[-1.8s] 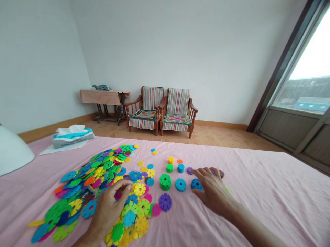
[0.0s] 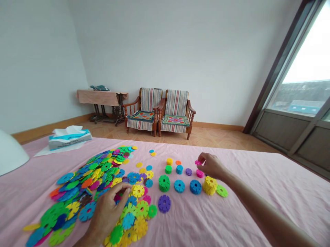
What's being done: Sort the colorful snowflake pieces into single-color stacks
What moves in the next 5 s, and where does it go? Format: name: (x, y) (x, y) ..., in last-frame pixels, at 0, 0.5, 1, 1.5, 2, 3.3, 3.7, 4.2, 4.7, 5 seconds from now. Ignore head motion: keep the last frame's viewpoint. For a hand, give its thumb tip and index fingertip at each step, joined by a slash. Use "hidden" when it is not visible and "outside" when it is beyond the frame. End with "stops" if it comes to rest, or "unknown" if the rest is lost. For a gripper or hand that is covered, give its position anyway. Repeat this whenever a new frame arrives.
small magenta snowflake disc: (199, 163) (200, 171) (199, 172) (198, 172) hidden (200, 172) stops
small green snowflake disc: (153, 211) (153, 211) (153, 211) (153, 211) (153, 211) (173, 164) (169, 167) stops
right hand: (199, 166)/(199, 163) (199, 171)/(201, 168) (195, 171)/(196, 168) (194, 174)/(194, 169) (186, 175)/(183, 173) (175, 169)/(173, 164) (168, 169)/(169, 165) (167, 170)/(169, 166) (169, 170)/(166, 168) (158, 168)/(158, 164)

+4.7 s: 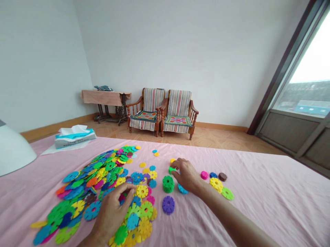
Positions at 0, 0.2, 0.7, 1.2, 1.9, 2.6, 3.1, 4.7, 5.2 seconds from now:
small blue snowflake disc: (152, 168) (152, 168) (153, 168) (156, 167) (184, 168) stops
small blue snowflake disc: (154, 151) (154, 151) (154, 151) (154, 151) (154, 151) (154, 151) (154, 151) (154, 151) (157, 163)
left hand: (135, 190)/(137, 190) (135, 190)/(136, 190) (135, 190)/(136, 191) (135, 190)/(135, 190) (135, 189)/(136, 190) (135, 189)/(135, 190) (135, 190)/(135, 191) (155, 156)/(155, 152) (157, 155)/(157, 151)
right hand: (173, 171)/(170, 168) (161, 168)/(162, 164) (151, 172)/(150, 167) (155, 168)/(155, 163) (188, 171)/(184, 167) (189, 173)/(180, 166) (187, 178)/(179, 173) unknown

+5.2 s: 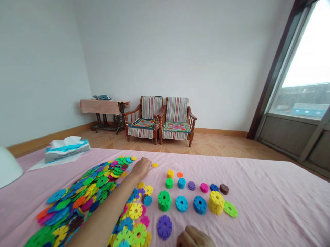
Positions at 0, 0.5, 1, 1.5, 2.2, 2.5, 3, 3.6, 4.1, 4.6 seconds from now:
small blue snowflake disc: (152, 178) (155, 197) (175, 246) (189, 188) (182, 181) stops
large lime green snowflake disc: (139, 233) (139, 233) (139, 233) (139, 233) (139, 233) (139, 233) (139, 233) (139, 233) (138, 238) (144, 240)
left hand: (154, 167)/(154, 162) (153, 197)/(155, 184) (181, 246)/(173, 213) (134, 224)/(136, 212) (124, 217)/(126, 207) (124, 217)/(126, 206) (123, 216)/(125, 207) (125, 216)/(129, 209) (126, 217)/(131, 211) (127, 219)/(132, 215)

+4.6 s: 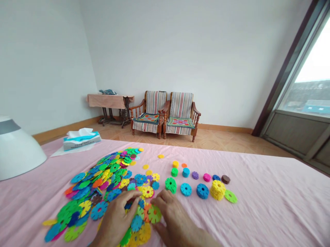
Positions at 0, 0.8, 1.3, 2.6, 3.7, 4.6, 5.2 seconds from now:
large lime green snowflake disc: (154, 214) (236, 185) (230, 193) (232, 193) stops
left hand: (139, 198)/(143, 196) (140, 208)/(142, 207) (137, 196)/(138, 195) (138, 196)/(138, 196) (135, 191)/(137, 191) stops
right hand: (158, 229)/(148, 209) (235, 190)/(233, 182) (230, 199)/(227, 190) (232, 197)/(230, 193) (141, 229)/(132, 213) (140, 229)/(141, 215) (178, 218)/(169, 203)

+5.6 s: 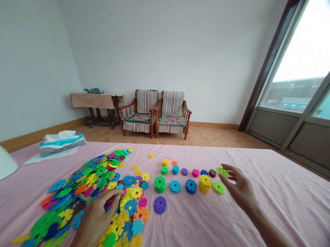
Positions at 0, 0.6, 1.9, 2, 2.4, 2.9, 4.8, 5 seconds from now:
large lime green snowflake disc: (223, 172) (219, 185) (217, 187) stops
large blue snowflake disc: (130, 207) (130, 207) (130, 207) (130, 207) (130, 207) (130, 207) (131, 203) (144, 218)
left hand: (121, 195)/(124, 195) (121, 195)/(123, 195) (124, 198)/(127, 196) (125, 200)/(129, 198) (131, 214)/(140, 195) (120, 197)/(128, 186) (130, 210)/(134, 189) (139, 225)/(145, 197)
right hand: (220, 174)/(220, 167) (219, 187)/(215, 177) (225, 179)/(223, 176) (218, 184)/(215, 181) (137, 240)/(133, 226) outside/(138, 243) (157, 242)/(154, 225) (159, 237)/(157, 214)

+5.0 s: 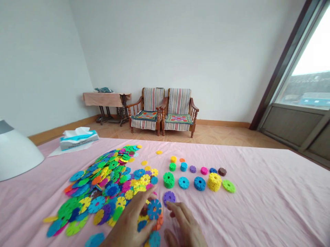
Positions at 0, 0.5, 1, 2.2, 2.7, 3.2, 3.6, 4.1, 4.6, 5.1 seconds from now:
large blue snowflake disc: (154, 209) (173, 220) (187, 215) (191, 224) (202, 196) (198, 181) stops
left hand: (150, 215)/(155, 190) (156, 224)/(159, 196) (135, 190)/(135, 179) (136, 191)/(136, 182) stops
right hand: (169, 228)/(167, 206) (177, 216)/(175, 216) (192, 235)/(185, 211) (198, 238)/(186, 209) (208, 205)/(200, 194) (205, 187)/(196, 179) (204, 187)/(196, 179) (202, 191)/(192, 174) (202, 189)/(191, 172) (161, 233)/(154, 217)

